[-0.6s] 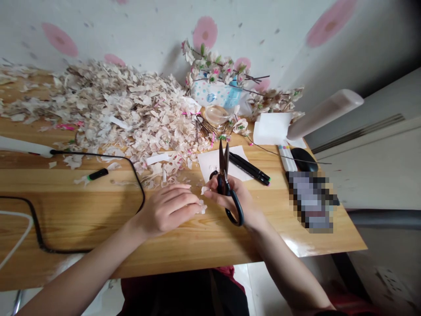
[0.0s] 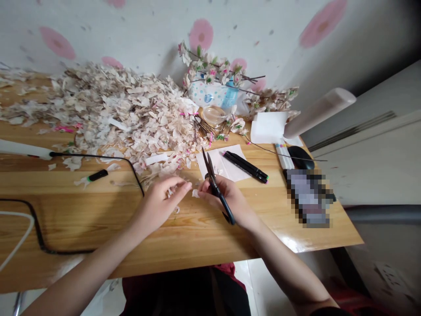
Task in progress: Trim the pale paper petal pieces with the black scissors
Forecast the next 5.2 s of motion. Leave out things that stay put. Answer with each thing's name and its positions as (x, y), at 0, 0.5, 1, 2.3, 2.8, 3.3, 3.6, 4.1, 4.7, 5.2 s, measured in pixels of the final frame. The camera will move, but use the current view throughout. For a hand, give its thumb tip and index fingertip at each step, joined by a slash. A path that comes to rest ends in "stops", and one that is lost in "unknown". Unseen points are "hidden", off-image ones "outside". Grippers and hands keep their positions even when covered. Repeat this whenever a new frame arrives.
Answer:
black scissors: (215, 185) (218, 183) (188, 209) (191, 208) (192, 212) (193, 212) (193, 212) (193, 213) (193, 213) (196, 211)
pale paper petal piece: (195, 193) (191, 189) (174, 172) (182, 179) (181, 180) (178, 178) (176, 178) (175, 178) (170, 176) (175, 173)
left hand: (190, 183)/(190, 190) (192, 185)/(190, 187) (172, 171)/(171, 180) (180, 178)/(180, 187) (177, 178)/(177, 180) (175, 176)/(174, 178) (174, 175)/(173, 177) (172, 173)/(172, 176) (169, 171)/(169, 176) (174, 176)/(173, 176)
right hand: (196, 193)/(205, 193) (206, 185)/(206, 193) (186, 220)/(180, 227) (192, 226)/(186, 228) (193, 228)/(191, 233) (191, 229)/(196, 235) (191, 229)/(197, 234) (188, 230)/(198, 234) (185, 231)/(197, 233) (192, 225)/(201, 232)

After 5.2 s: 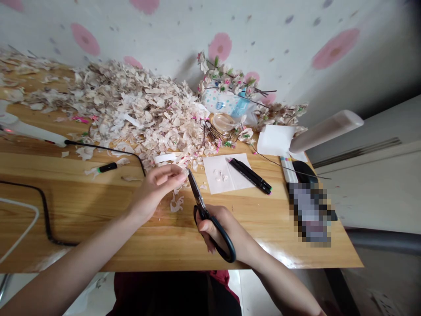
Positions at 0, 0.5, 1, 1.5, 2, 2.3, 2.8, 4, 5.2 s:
black scissors: (204, 212) (203, 212) (205, 214) (210, 198) (211, 198) (217, 192) (212, 210) (202, 219) (209, 222)
pale paper petal piece: (185, 173) (184, 172) (183, 178) (193, 215) (195, 209) (200, 200) (188, 184) (190, 187) (185, 194)
left hand: (186, 176)/(183, 176) (184, 175)/(182, 172) (183, 180)/(181, 185) (195, 217)/(188, 219) (194, 211)/(192, 211) (199, 204)/(196, 206) (187, 185)/(183, 188) (188, 189)/(183, 193) (186, 198)/(180, 200)
right hand: (202, 224)/(205, 233) (200, 225)/(206, 234) (207, 231)/(207, 236) (194, 212)/(197, 211) (195, 213)/(198, 212) (200, 203)/(201, 202) (226, 229)/(202, 226) (219, 237)/(202, 241) (210, 244)/(214, 239)

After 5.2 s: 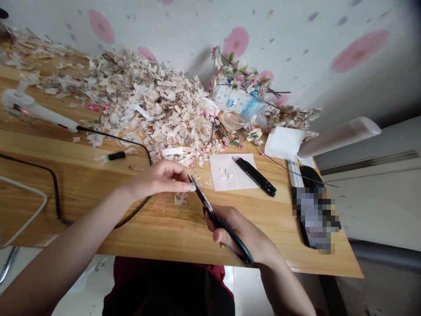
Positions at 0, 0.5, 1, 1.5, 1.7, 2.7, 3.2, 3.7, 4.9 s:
black scissors: (214, 216) (215, 215) (215, 212) (215, 213) (215, 212) (218, 208) (225, 188) (248, 174) (246, 175)
pale paper petal piece: (193, 187) (193, 186) (195, 183) (194, 182) (193, 181) (193, 182) (204, 201) (232, 174) hidden
left hand: (193, 190)/(186, 192) (192, 184)/(188, 188) (196, 188)/(192, 189) (194, 187)/(189, 189) (194, 185)/(187, 188) (193, 185)/(188, 188) (206, 202)/(199, 205) (200, 178)/(195, 184) (178, 167)/(184, 160)
right hand: (216, 236)/(217, 233) (216, 236)/(219, 232) (215, 231)/(219, 230) (214, 230)/(220, 231) (215, 229)/(220, 231) (216, 217)/(217, 227) (205, 201)/(206, 201) (231, 173)/(232, 179) (231, 173)/(232, 182)

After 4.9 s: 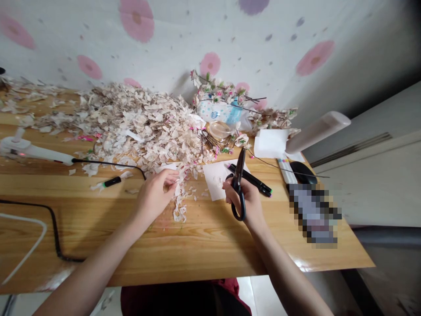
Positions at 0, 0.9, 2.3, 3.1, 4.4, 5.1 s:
black scissors: (237, 183) (228, 202) (228, 192) (220, 196) (199, 217) (200, 217)
pale paper petal piece: (180, 178) (206, 205) (211, 199) (204, 205) (192, 188) (193, 189)
left hand: (174, 184)/(178, 176) (196, 212)/(202, 211) (196, 207)/(204, 210) (205, 204)/(204, 210) (194, 188)/(183, 204) (193, 189)/(186, 200)
right hand: (223, 183)/(225, 191) (206, 210)/(207, 200) (210, 199)/(213, 201) (206, 203)/(207, 206) (197, 231)/(190, 231) (201, 231)/(195, 234)

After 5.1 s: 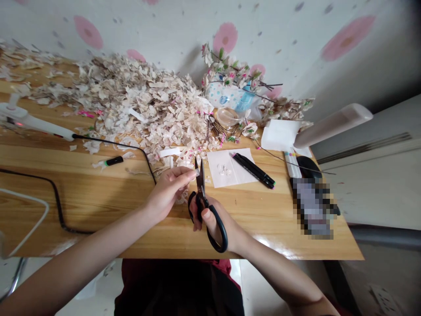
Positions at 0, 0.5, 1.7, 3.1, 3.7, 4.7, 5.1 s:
black scissors: (203, 201) (207, 202) (209, 209) stops
pale paper petal piece: (197, 173) (197, 174) (189, 179) (189, 176) stops
left hand: (198, 172)/(189, 184) (201, 175)/(195, 177) (191, 180)/(188, 182) (187, 178)/(188, 178) (186, 175)/(186, 176) (191, 175)/(188, 177) (190, 175)/(187, 178)
right hand: (205, 214)/(196, 217) (210, 217)/(203, 221) (206, 223)/(211, 226) (206, 220)/(213, 224) (206, 223)/(212, 226) (205, 218)/(210, 223) (210, 225)/(209, 226)

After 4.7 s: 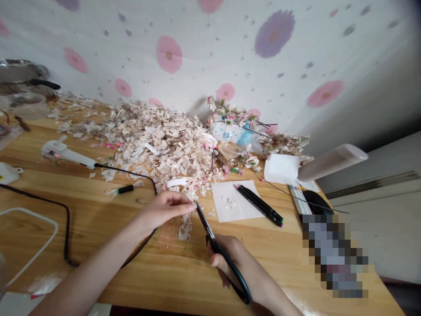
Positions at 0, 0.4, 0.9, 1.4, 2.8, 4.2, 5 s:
black scissors: (214, 244) (213, 245) (215, 238) (231, 218) (212, 244) (209, 240) (212, 242)
pale paper petal piece: (195, 205) (195, 205) (197, 207) (209, 231) (197, 198) (202, 208) (203, 210)
left hand: (198, 208)/(195, 209) (197, 209)/(194, 210) (198, 209)/(195, 209) (210, 234)/(203, 237) (195, 197)/(192, 198) (204, 209)/(200, 212) (205, 212)/(199, 217)
right hand: (212, 258)/(216, 264) (216, 267)/(214, 268) (219, 251)/(214, 263) (214, 227)/(210, 227) (229, 266)/(203, 270) (213, 258)/(199, 263) (219, 261)/(208, 268)

